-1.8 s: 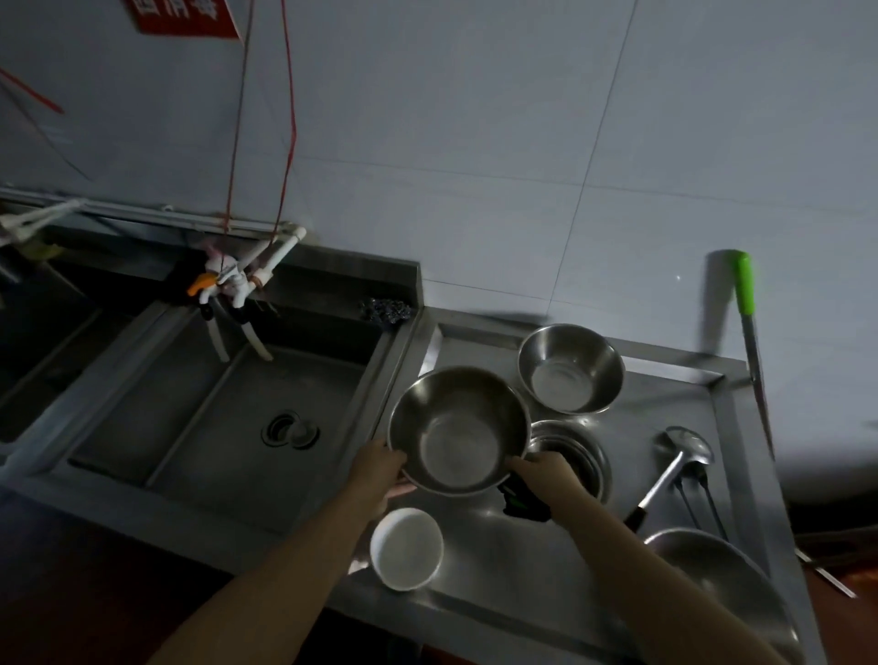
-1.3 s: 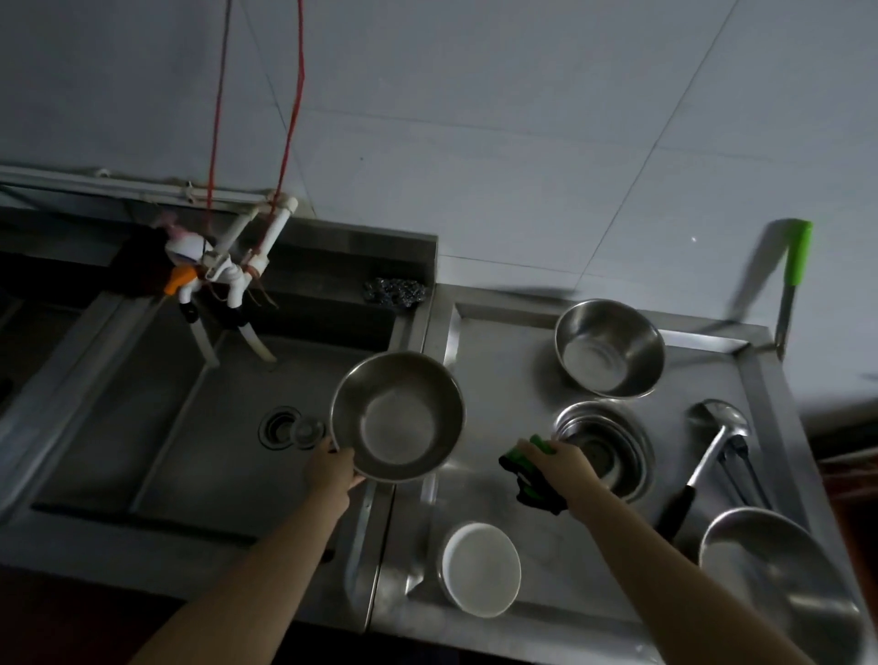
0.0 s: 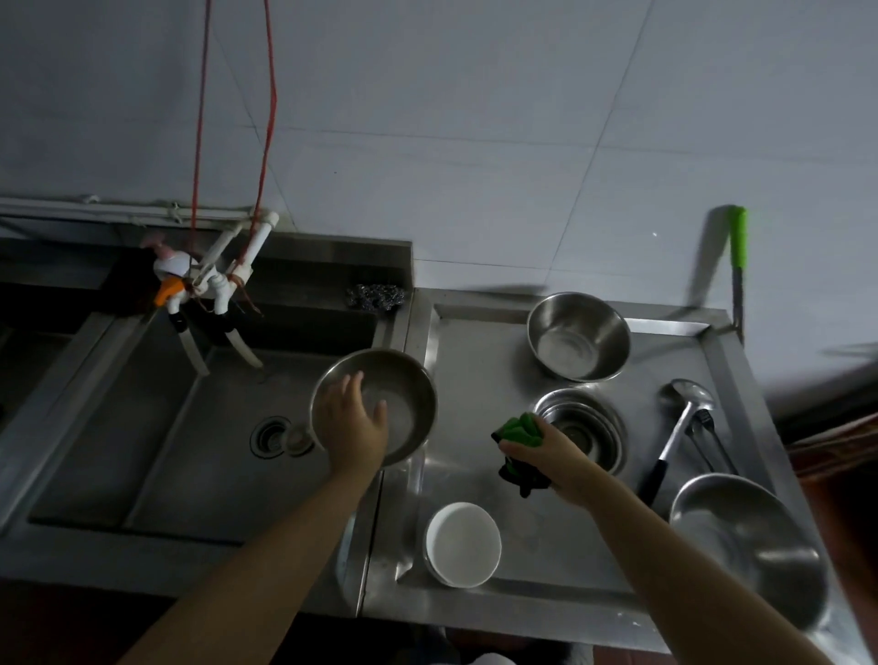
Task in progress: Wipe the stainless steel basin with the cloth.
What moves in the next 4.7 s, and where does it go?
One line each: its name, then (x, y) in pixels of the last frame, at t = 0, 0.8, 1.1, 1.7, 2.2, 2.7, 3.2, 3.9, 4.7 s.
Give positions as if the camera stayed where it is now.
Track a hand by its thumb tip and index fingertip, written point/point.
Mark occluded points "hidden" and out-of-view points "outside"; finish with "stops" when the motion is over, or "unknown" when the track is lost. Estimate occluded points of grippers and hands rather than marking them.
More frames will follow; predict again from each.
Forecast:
large stainless steel basin: (749, 551) (749, 551) (750, 553) (739, 545) (696, 474) (671, 454) (658, 449) (651, 448) (648, 423)
green cloth with dark edging: (520, 451) (779, 516) (767, 593) (748, 591) (713, 554) (643, 502) (672, 507) (679, 505) (673, 480)
left hand: (383, 404)/(359, 376) (694, 534)/(685, 540) (683, 546)/(669, 546) (694, 570)/(689, 559) (646, 493)/(637, 504) (615, 472)/(616, 476) (624, 482)/(621, 471) (611, 475)/(606, 446) (620, 463)/(615, 443)
right hand: (498, 454)/(511, 434) (777, 536)/(762, 507) (774, 605)/(746, 562) (730, 623)/(721, 594) (707, 549)/(680, 514) (653, 541)/(619, 512) (671, 544)/(657, 529) (691, 537)/(689, 531) (680, 514)/(673, 507)

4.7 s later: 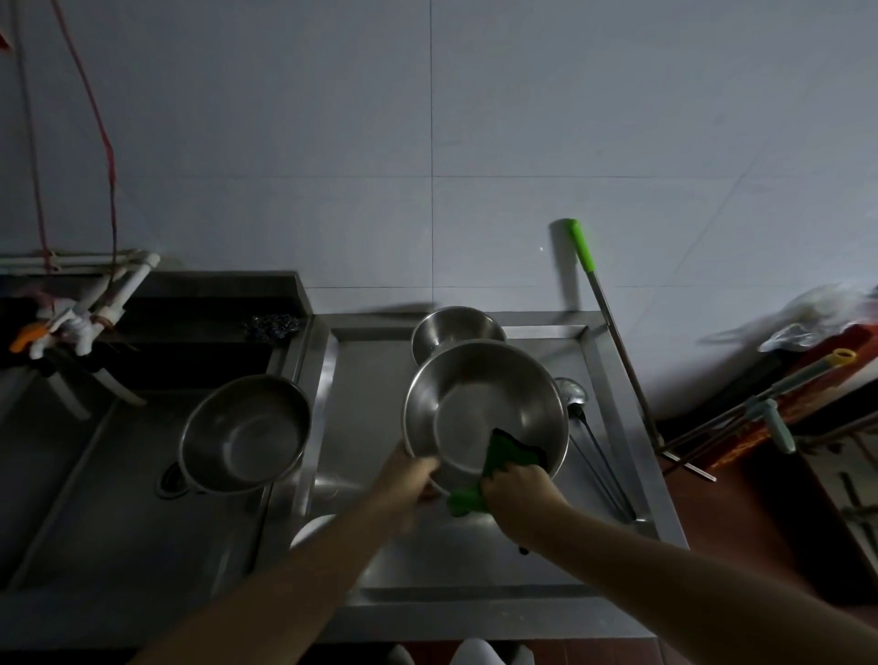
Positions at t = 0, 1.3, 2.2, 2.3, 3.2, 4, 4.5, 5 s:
large stainless steel basin: (484, 418) (468, 478) (473, 455) (487, 444) (484, 446) (486, 443) (482, 469) (479, 442)
green cloth with dark edging: (499, 468) (505, 497) (506, 493) (510, 488) (520, 488) (515, 492) (513, 506) (496, 509)
left hand: (443, 457)/(444, 439) (410, 465)/(416, 459) (406, 449)/(391, 403) (439, 457)/(434, 412) (424, 532)/(431, 498) (418, 515)/(426, 503) (427, 514)/(424, 528) (463, 526)/(462, 520)
right hand: (502, 498)/(502, 493) (546, 533)/(523, 509) (526, 523)/(519, 507) (527, 516)/(521, 502) (538, 519)/(535, 504) (526, 516)/(525, 507) (543, 531)/(519, 513) (508, 523)/(506, 514)

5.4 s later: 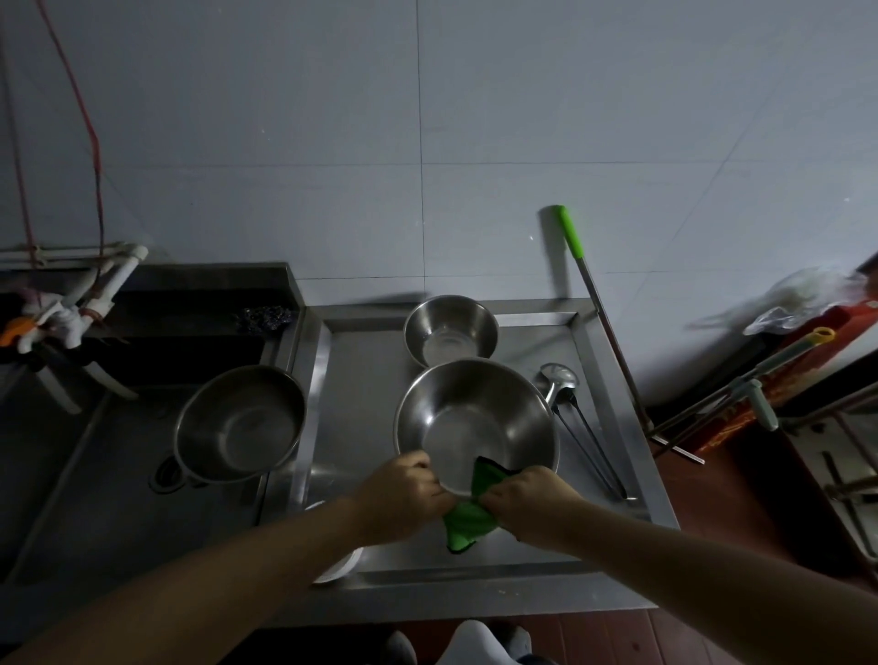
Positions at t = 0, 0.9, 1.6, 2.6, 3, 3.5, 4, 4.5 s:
large stainless steel basin: (476, 432) (447, 438) (464, 450) (441, 436) (454, 421) (468, 417) (449, 410) (464, 432)
green cloth with dark edging: (477, 502) (504, 429) (471, 427) (459, 433) (464, 403) (478, 393) (482, 379) (470, 405)
left hand: (445, 495)/(449, 500) (450, 463)/(446, 460) (424, 406)/(450, 434) (384, 418)/(408, 434) (392, 417)/(416, 416) (440, 448)/(443, 392) (398, 406)/(397, 377) (443, 444)/(444, 399)
right hand: (504, 511)/(489, 499) (529, 454)/(494, 411) (467, 446)/(460, 413) (443, 491)/(453, 427) (474, 455)/(451, 411) (501, 431)/(477, 392) (498, 417)/(493, 374) (479, 446)/(464, 408)

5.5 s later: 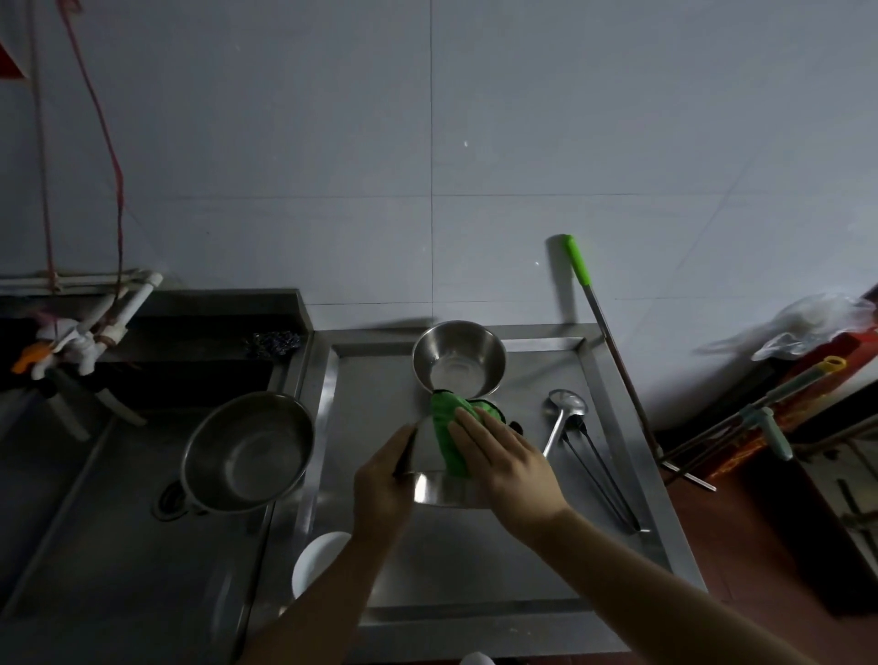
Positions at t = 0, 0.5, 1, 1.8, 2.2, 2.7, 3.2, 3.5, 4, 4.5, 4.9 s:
large stainless steel basin: (453, 459) (467, 468) (452, 465) (459, 468) (448, 457) (463, 462) (445, 452) (455, 483) (425, 481) (258, 449) (216, 440)
green cloth with dark edging: (460, 425) (467, 432) (479, 420) (476, 425) (476, 411) (470, 417) (521, 440) (493, 433) (465, 423) (359, 423) (282, 423)
left hand: (415, 456)/(409, 426) (434, 459)/(441, 449) (402, 455)/(409, 445) (425, 458)/(415, 427) (406, 434)/(401, 413) (443, 442)/(444, 409) (375, 440)/(385, 449) (400, 467)/(395, 437) (354, 455)/(359, 434) (214, 485)/(206, 465) (176, 473)/(167, 453)
right hand: (476, 459)/(458, 422) (475, 489)/(458, 438) (502, 460)/(484, 409) (496, 472)/(476, 419) (488, 449)/(478, 400) (483, 459)/(472, 415) (507, 452)/(508, 416) (503, 465)/(492, 419) (467, 449)/(465, 392) (379, 432)/(348, 397) (296, 432)/(275, 400)

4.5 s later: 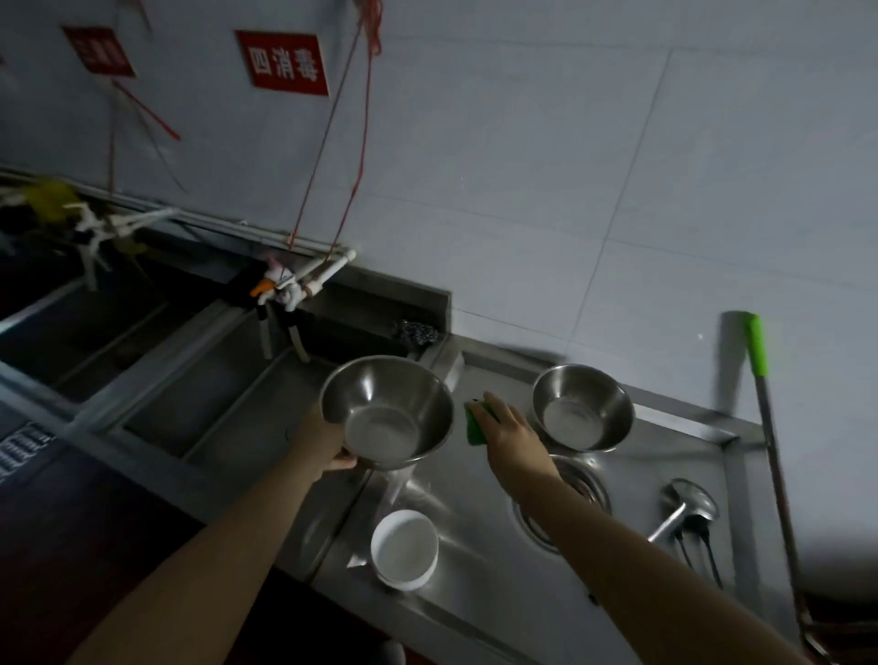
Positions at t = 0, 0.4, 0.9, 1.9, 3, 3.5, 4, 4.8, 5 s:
large stainless steel basin: (387, 411) (358, 394) (373, 413) stops
small stainless steel basin: (583, 409) (583, 409) (583, 409) (583, 409) (581, 405) (579, 415) (588, 415) (643, 461) (655, 482)
green cloth with dark edging: (476, 422) (411, 398) (401, 410) (407, 415) (584, 415) (564, 428) (574, 435) (629, 537) (629, 548)
left hand: (350, 425)/(350, 407) (324, 406)/(322, 388) (330, 410)/(332, 410) (335, 411)/(319, 389) (525, 427)/(521, 426) (552, 426)/(550, 414) (558, 424)/(557, 401) (607, 482)/(612, 471) (615, 503)/(622, 487)
right hand: (491, 438)/(474, 396) (419, 410)/(412, 377) (399, 424)/(400, 394) (410, 427)/(410, 399) (595, 427)/(589, 406) (567, 457)/(565, 439) (590, 447)/(579, 424) (645, 559)/(631, 533) (642, 574)/(622, 531)

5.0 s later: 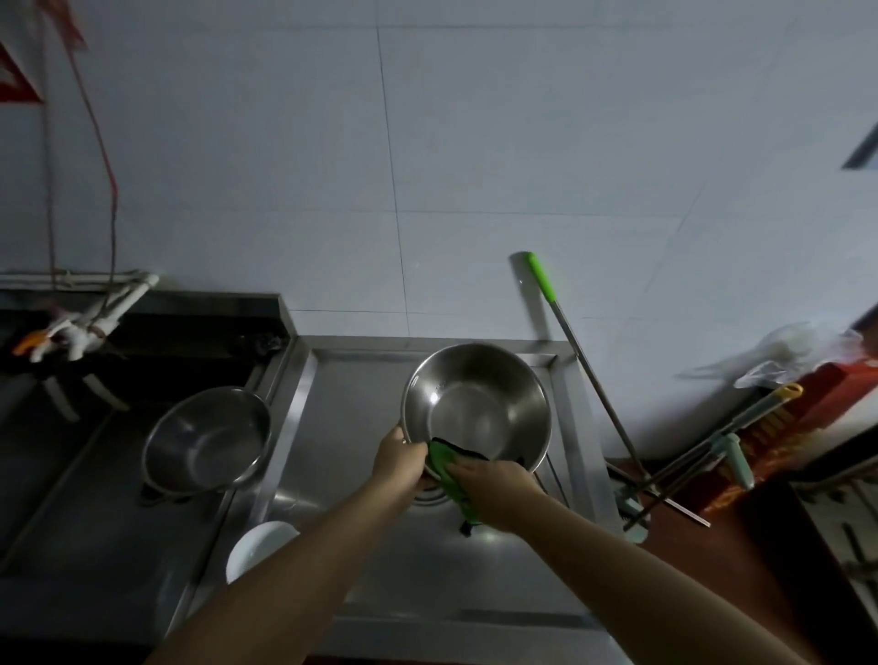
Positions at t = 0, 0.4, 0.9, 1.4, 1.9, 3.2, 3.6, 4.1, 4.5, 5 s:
small stainless steel basin: (476, 413) (461, 436) (442, 435) (431, 443) (420, 479) (426, 431) (422, 475) (427, 444) (418, 472) (424, 447)
green cloth with dark edging: (453, 476) (435, 492) (443, 492) (439, 502) (465, 513) (446, 495) (465, 507) (444, 508) (452, 519) (437, 516)
left hand: (430, 442)/(433, 427) (393, 463)/(409, 435) (379, 468)/(385, 412) (383, 525)/(387, 526) (332, 477)/(331, 487) (393, 527)/(387, 532) (349, 471)/(339, 487) (384, 528)/(383, 532) (353, 499)/(349, 512) (380, 537)/(375, 542)
right hand: (465, 493)/(446, 464) (449, 518)/(438, 497) (444, 518)/(438, 500) (435, 530)/(423, 499) (486, 547)/(472, 527) (446, 514)/(444, 508) (494, 549)/(473, 527) (445, 525)/(444, 516) (470, 552)/(445, 516) (440, 533)/(434, 522)

